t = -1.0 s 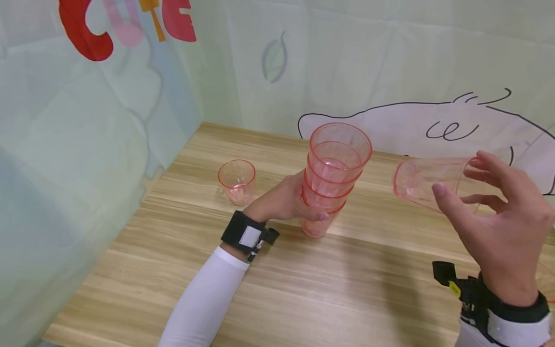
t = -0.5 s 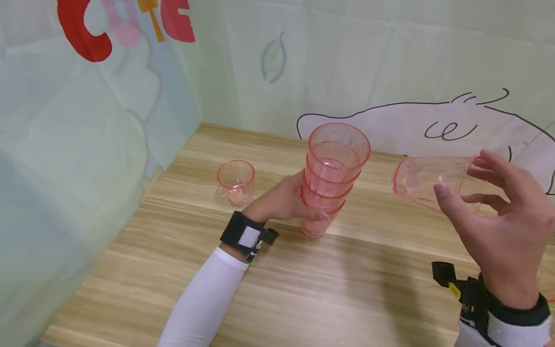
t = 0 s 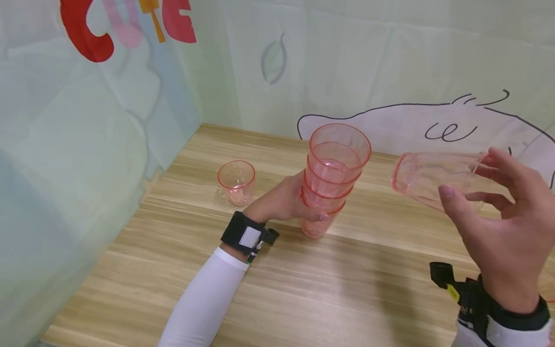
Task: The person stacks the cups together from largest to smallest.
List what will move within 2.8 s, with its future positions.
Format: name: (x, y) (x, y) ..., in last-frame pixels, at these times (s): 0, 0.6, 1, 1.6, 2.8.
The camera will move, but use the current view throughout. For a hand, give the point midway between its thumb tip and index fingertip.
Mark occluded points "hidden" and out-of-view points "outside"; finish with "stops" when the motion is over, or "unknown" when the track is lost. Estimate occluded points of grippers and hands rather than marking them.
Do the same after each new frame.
clear pink plastic cup: (440, 180) (445, 173) (440, 167) (437, 162) hidden
right hand: (450, 168) (463, 164) (457, 160) (457, 160) unknown

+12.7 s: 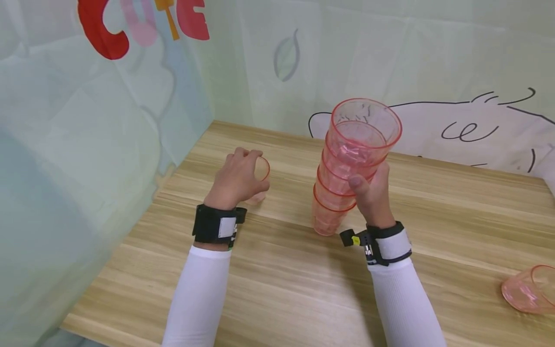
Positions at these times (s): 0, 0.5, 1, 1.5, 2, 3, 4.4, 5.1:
clear pink plastic cup: (256, 178) (263, 173) (274, 162) (279, 153) (277, 144) (276, 135) (284, 121) (299, 105)
left hand: (254, 168) (262, 163) (274, 155) (276, 145) (268, 132) (259, 123) (249, 113) (257, 97)

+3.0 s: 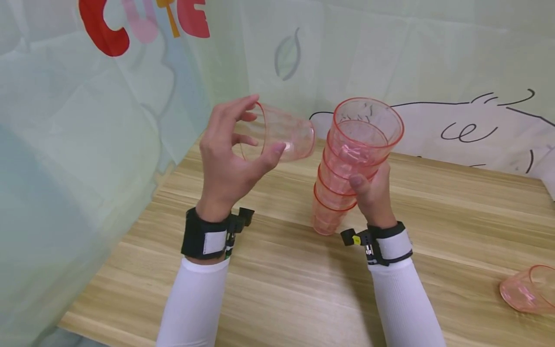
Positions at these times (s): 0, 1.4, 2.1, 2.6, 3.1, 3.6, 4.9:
clear pink plastic cup: (277, 133) (287, 119) (302, 103) (328, 93) (347, 89) (370, 100) (366, 119)
left hand: (260, 122) (252, 111) (261, 95) (295, 80) (332, 74) (383, 80) (359, 116)

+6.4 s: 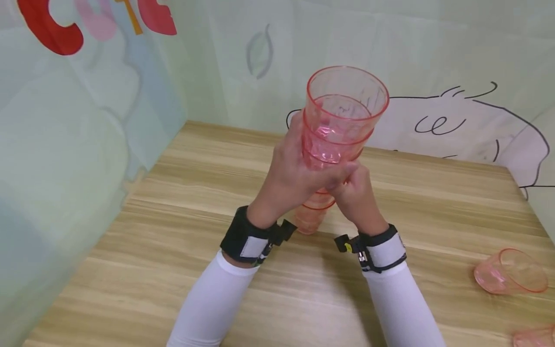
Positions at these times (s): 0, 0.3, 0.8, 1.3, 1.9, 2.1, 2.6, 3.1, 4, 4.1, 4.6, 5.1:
right hand: (314, 173) (314, 174) (315, 179) (324, 186) (345, 189) (349, 191) (356, 196) (364, 196) (385, 200) (387, 200) (399, 202) (408, 205)

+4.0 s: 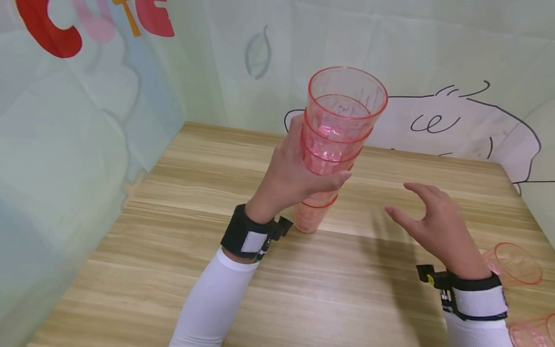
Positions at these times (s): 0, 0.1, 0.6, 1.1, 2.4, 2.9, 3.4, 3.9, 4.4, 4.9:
right hand: (383, 197) (384, 198) (397, 200) (405, 202) (441, 211) (457, 218) (467, 224) (462, 234) (471, 243) (471, 244)

